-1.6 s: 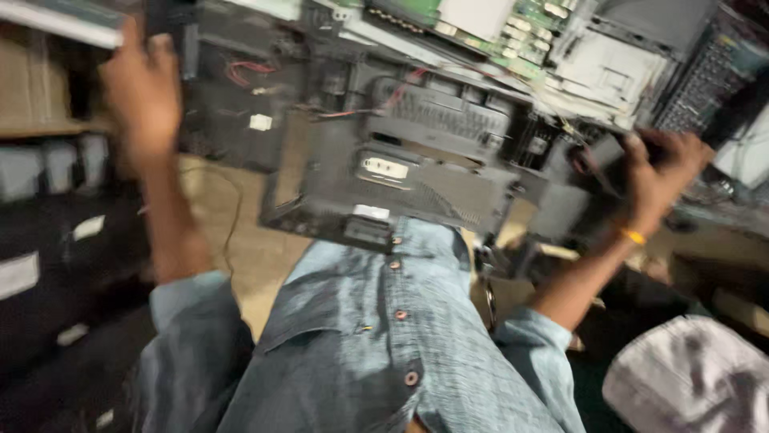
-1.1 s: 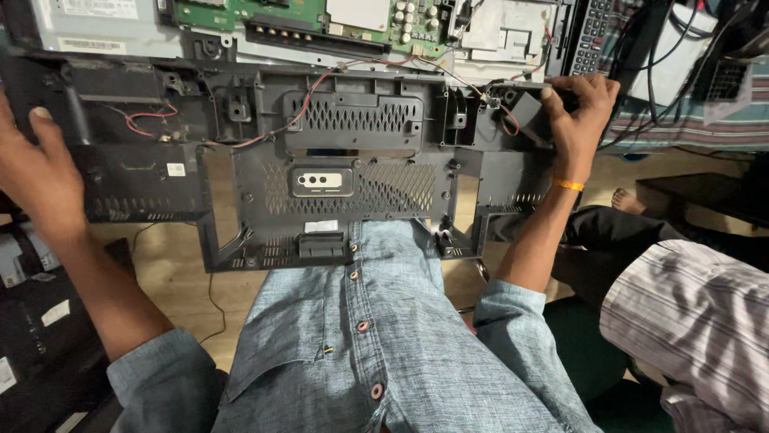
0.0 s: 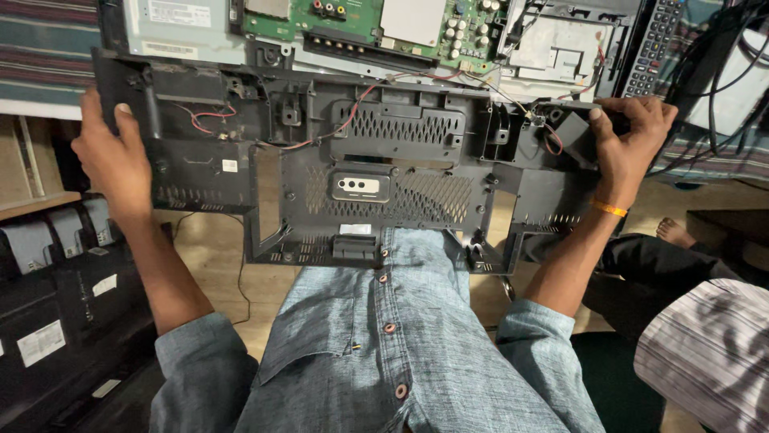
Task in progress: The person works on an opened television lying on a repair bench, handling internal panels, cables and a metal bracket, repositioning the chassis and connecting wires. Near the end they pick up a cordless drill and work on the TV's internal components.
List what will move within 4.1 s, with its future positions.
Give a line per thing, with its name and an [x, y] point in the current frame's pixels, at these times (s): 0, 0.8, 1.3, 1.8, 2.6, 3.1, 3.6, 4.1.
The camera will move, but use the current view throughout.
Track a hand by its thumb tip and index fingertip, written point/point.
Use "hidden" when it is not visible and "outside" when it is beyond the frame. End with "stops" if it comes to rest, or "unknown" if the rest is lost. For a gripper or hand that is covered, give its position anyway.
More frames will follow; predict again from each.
left hand: [121, 111]/[104, 91] [124, 115]/[104, 88] [127, 113]/[108, 88] [127, 114]/[107, 89] [130, 124]/[107, 95] [130, 121]/[107, 91] [131, 110]/[103, 87] [135, 104]/[103, 82]
right hand: [596, 127]/[603, 112] [596, 129]/[602, 115] [595, 131]/[603, 115] [598, 129]/[604, 114] [511, 53]/[509, 38] [532, 49]/[529, 37] [614, 71]/[609, 56] [580, 115]/[581, 105]

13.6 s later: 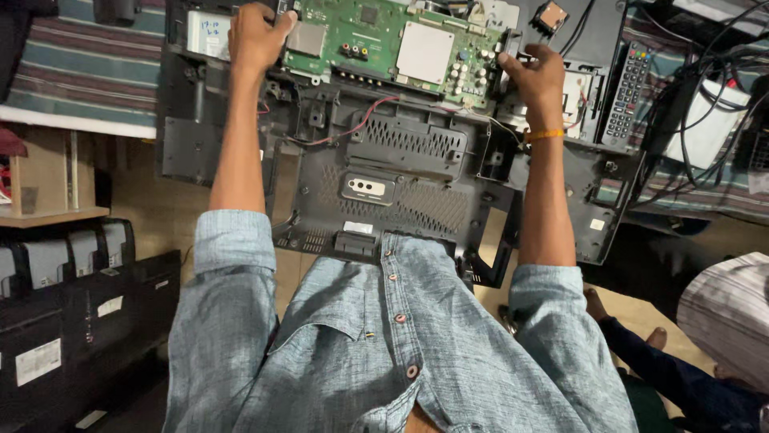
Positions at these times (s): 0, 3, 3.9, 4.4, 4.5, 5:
green circuit board on metal bracket: [394, 48] [414, 101] [386, 169] [403, 141] [398, 126] [407, 176]
left hand: outside/[281, 0] [216, 56]/[207, 40] [211, 111]/[204, 68] [195, 89]/[183, 40] [160, 67]/[149, 14] [104, 145]/[183, 152]
right hand: [484, 35]/[515, 26] [602, 111]/[628, 89] [538, 219]/[608, 199] [607, 186]/[636, 176] [661, 190]/[659, 199] [551, 259]/[611, 250]

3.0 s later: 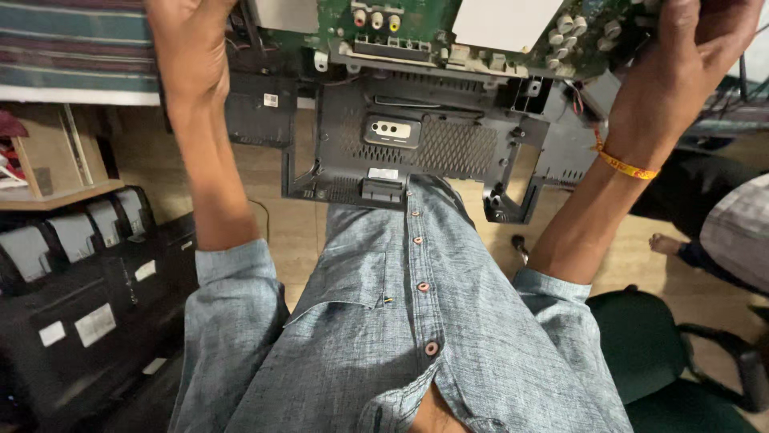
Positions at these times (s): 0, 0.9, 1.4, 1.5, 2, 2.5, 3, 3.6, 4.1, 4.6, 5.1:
green circuit board on metal bracket: [457, 18] [430, 102] [451, 66] [449, 46] [459, 109] [391, 150] [412, 178] [431, 166] [426, 152] [426, 155] [430, 148]
left hand: outside [237, 50]/outside [222, 23]/outside outside [134, 98]/[217, 99] [105, 123]/[234, 141] [291, 146]/[273, 95] [319, 129]/[307, 82] [305, 121]/[288, 63] [306, 120]/[286, 62] [294, 111]/[265, 65]
right hand: [672, 12]/outside [591, 144]/[670, 116] [669, 102]/[702, 88] [731, 101]/[724, 112] [606, 185]/[675, 171] [514, 213]/[517, 194] [531, 202]/[547, 177] [536, 195]/[555, 173] [536, 182]/[553, 160] [535, 178]/[551, 167] [545, 174]/[558, 162]

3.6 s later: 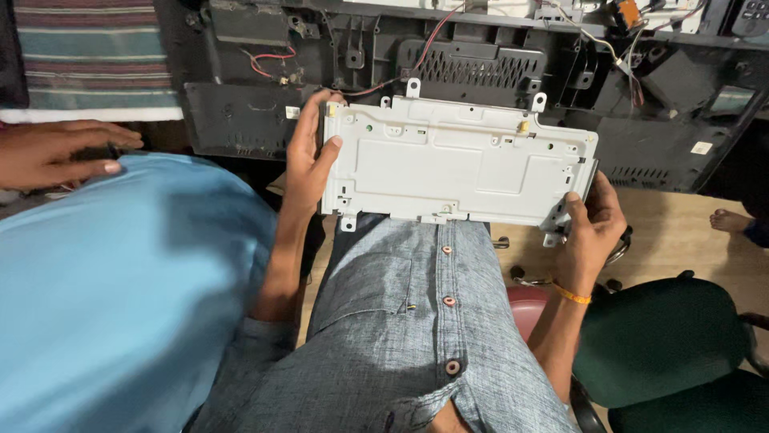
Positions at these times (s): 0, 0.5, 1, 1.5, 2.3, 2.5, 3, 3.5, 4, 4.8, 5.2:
black plastic TV cover panel: [447, 91] [447, 91] [447, 91] [447, 91] [447, 91] [447, 91] [447, 91] [449, 90] [445, 94] [429, 99] [421, 98]
green circuit board on metal bracket: [457, 166] [451, 153] [451, 155] [456, 147] [437, 139] [455, 145] stops
red and black speaker wire: [442, 24] [442, 24] [442, 24] [442, 24] [442, 24] [442, 24] [442, 24] [442, 24] [442, 24] [456, 9] [463, 25]
left hand: [341, 139]/[327, 93] [327, 133]/[307, 78] [329, 131]/[305, 77] [316, 122]/[285, 81] [341, 110]/[331, 87] [317, 97]/[313, 82] [161, 6]/[167, 29] outside/[188, 17] [165, 34]/[167, 70] [172, 33]/[169, 49] [168, 25]/[158, 20]
right hand: [570, 194]/[592, 170] [570, 182]/[590, 157] [569, 176]/[588, 163] [581, 171]/[596, 157] [490, 152]/[499, 113] [349, 223]/[301, 164] [365, 228]/[286, 232] [405, 225]/[332, 161] [756, 135]/outside [626, 94]/[645, 77] [670, 102]/[660, 98]

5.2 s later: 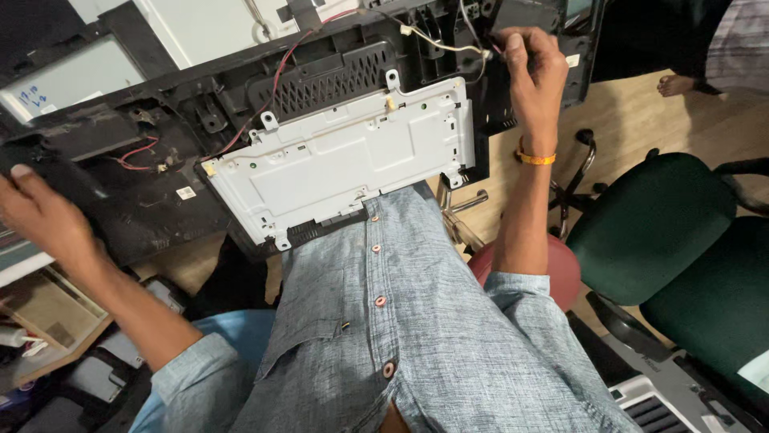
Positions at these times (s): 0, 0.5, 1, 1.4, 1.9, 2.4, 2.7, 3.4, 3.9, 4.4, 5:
black plastic TV cover panel: [315, 118] [330, 110] [330, 110] [330, 110] [330, 110] [330, 110] [330, 110] [347, 57] [352, 39] [343, 12] [343, 12]
green circuit board on metal bracket: [342, 162] [342, 162] [342, 162] [367, 155] [363, 145] [355, 142] [362, 130] [367, 112] [365, 113] [369, 112] [394, 102]
red and black speaker wire: [291, 51] [288, 48] [330, 16] [372, 139] [394, 160] [390, 159] [403, 122] [384, 133] [383, 139] [399, 140] [407, 103]
left hand: [23, 168]/[15, 167] [227, 71]/[201, 55] [340, 9]/[330, 5] [369, 151]/[365, 138] [385, 183]/[385, 168] [383, 184]/[377, 162] [383, 108]/[369, 76] outside outside [400, 57]/[383, 29] [382, 66]/[385, 51]
right hand: [514, 36]/[507, 35] [500, 31]/[504, 23] [434, 35]/[431, 9] [437, 111]/[423, 92] [422, 140]/[417, 129] [439, 119]/[435, 104] [446, 94]/[446, 77] [435, 80]/[429, 66] [437, 84]/[421, 60] [441, 91]/[433, 73] [474, 73]/[485, 46]

